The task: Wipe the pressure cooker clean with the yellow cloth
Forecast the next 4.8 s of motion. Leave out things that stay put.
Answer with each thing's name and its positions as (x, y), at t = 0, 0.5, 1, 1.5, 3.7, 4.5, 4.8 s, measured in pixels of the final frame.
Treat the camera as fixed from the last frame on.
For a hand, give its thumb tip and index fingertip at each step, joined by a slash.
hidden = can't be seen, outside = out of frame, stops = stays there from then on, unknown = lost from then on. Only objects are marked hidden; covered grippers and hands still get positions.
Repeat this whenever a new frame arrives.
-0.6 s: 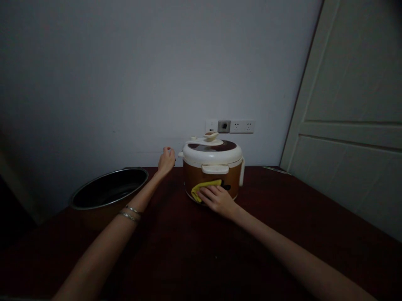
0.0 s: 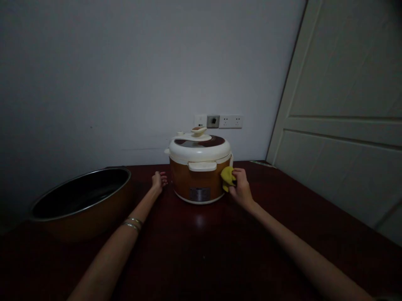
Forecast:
yellow cloth: (227, 177) (217, 200) (194, 201) (167, 191) (172, 177) (185, 184) (193, 188)
left hand: (163, 169)/(166, 172) (164, 175)/(168, 176) (161, 179)/(166, 180) (162, 193)/(166, 193) (174, 180)/(176, 177) (186, 202)/(189, 185) (199, 216)/(202, 196)
right hand: (233, 187)/(228, 177) (222, 205)/(216, 203) (186, 208)/(184, 208) (168, 198)/(163, 196) (239, 217)/(232, 213) (241, 218)/(235, 221) (242, 218)/(236, 222)

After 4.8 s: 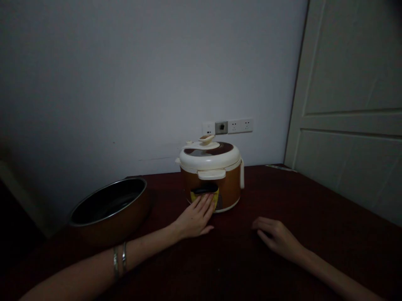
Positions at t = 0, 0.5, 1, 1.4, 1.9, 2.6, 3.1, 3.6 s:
yellow cloth: (205, 196) (236, 187) (206, 200) (214, 202) (230, 195) (231, 181) (206, 186) (209, 202)
left hand: (213, 225)/(214, 204) (244, 209)/(247, 196) (206, 220)/(214, 216) (213, 221)/(227, 220) (236, 213)/(244, 205) (238, 198)/(245, 190) (205, 201)/(220, 203) (205, 218)/(216, 223)
right hand: (259, 228)/(252, 232) (261, 229)/(256, 235) (266, 235)/(260, 240) (265, 237)/(258, 241) (266, 238)/(255, 239) stops

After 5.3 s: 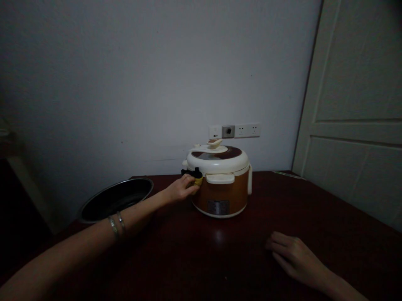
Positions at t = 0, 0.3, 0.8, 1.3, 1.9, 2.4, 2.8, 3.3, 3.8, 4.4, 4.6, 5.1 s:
yellow cloth: (195, 178) (191, 199) (191, 204) (220, 232) (209, 231) (209, 231) (209, 231) hidden hidden hidden hidden hidden
white and brown pressure cooker lid: (217, 157) (217, 157) (217, 157) (217, 157) (217, 159) (216, 160) (215, 159) (215, 156) (218, 145) (219, 132) (219, 127) (220, 127)
left hand: (193, 190)/(198, 188) (197, 214)/(198, 214) (201, 224)/(198, 224) (221, 258)/(230, 255) (199, 141)/(206, 141) (190, 132)/(195, 132) (183, 135)/(185, 134) (178, 147)/(180, 146) (181, 150)/(183, 149) (184, 136)/(184, 133) (194, 125)/(196, 119) (198, 120)/(200, 116)
right hand: (275, 250)/(268, 254) (274, 250)/(268, 255) (275, 232)/(269, 239) (252, 150)/(245, 150) (205, 149)/(207, 142) (203, 145)/(209, 144) (203, 144)/(209, 144) (204, 140)/(209, 141) (205, 130)/(211, 135) (207, 120)/(211, 129) (206, 120)/(209, 127) (214, 124)/(212, 126)

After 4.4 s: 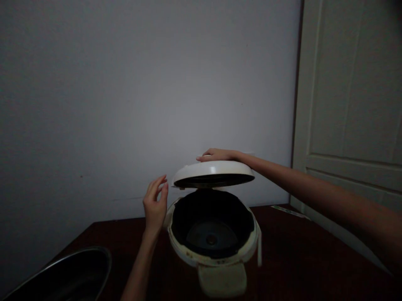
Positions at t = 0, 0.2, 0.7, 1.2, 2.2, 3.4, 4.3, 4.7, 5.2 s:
yellow cloth: outside outside outside outside outside outside outside outside (240, 267)
white and brown pressure cooker lid: (214, 174) (214, 170) (214, 168) (205, 160) (200, 157) stops
left hand: (166, 185)/(167, 177) (180, 172)/(183, 163) (187, 165)/(189, 158) (178, 148)/(180, 145) (181, 138)/(181, 139) (180, 137)/(182, 139) (173, 149)/(170, 143) (165, 176)/(165, 166) (167, 201)/(169, 194)
right hand: (197, 159)/(203, 167) (196, 157)/(200, 163) (206, 160)/(203, 162) (229, 131)/(221, 139) (223, 145)/(220, 142) (221, 143)/(217, 141) (234, 141)/(229, 134) outside unknown

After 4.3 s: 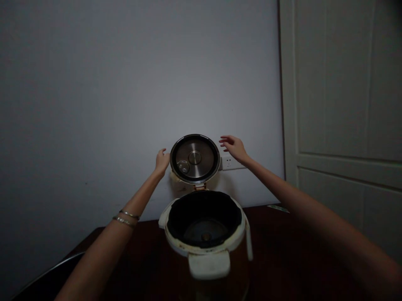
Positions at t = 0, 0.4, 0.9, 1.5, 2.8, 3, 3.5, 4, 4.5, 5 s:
yellow cloth: hidden outside (231, 254) (246, 188) (189, 146) (183, 155) (186, 150) (192, 144) (187, 148) (205, 152)
left hand: (169, 154)/(167, 148) (162, 178)/(162, 169) (165, 202)/(166, 195) (168, 184)/(169, 181) (176, 180)/(172, 176) stops
right hand: (224, 144)/(219, 138) outside unknown

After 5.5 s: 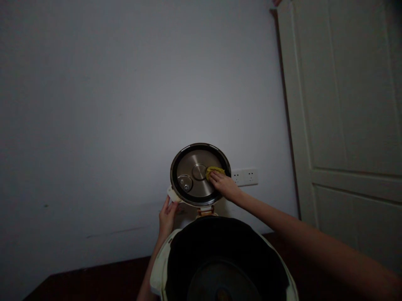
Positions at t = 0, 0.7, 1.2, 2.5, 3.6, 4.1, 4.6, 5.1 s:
yellow cloth: (214, 172) (203, 190) (214, 172) (204, 163) (207, 167) (193, 159) (206, 156) (207, 186)
right hand: (214, 182)/(208, 177) (203, 200)/(196, 196) (215, 180)/(209, 180) (205, 172)/(197, 167) (207, 176)/(199, 171) (193, 169)/(186, 166) (207, 166)/(200, 160) (209, 195)/(204, 193)

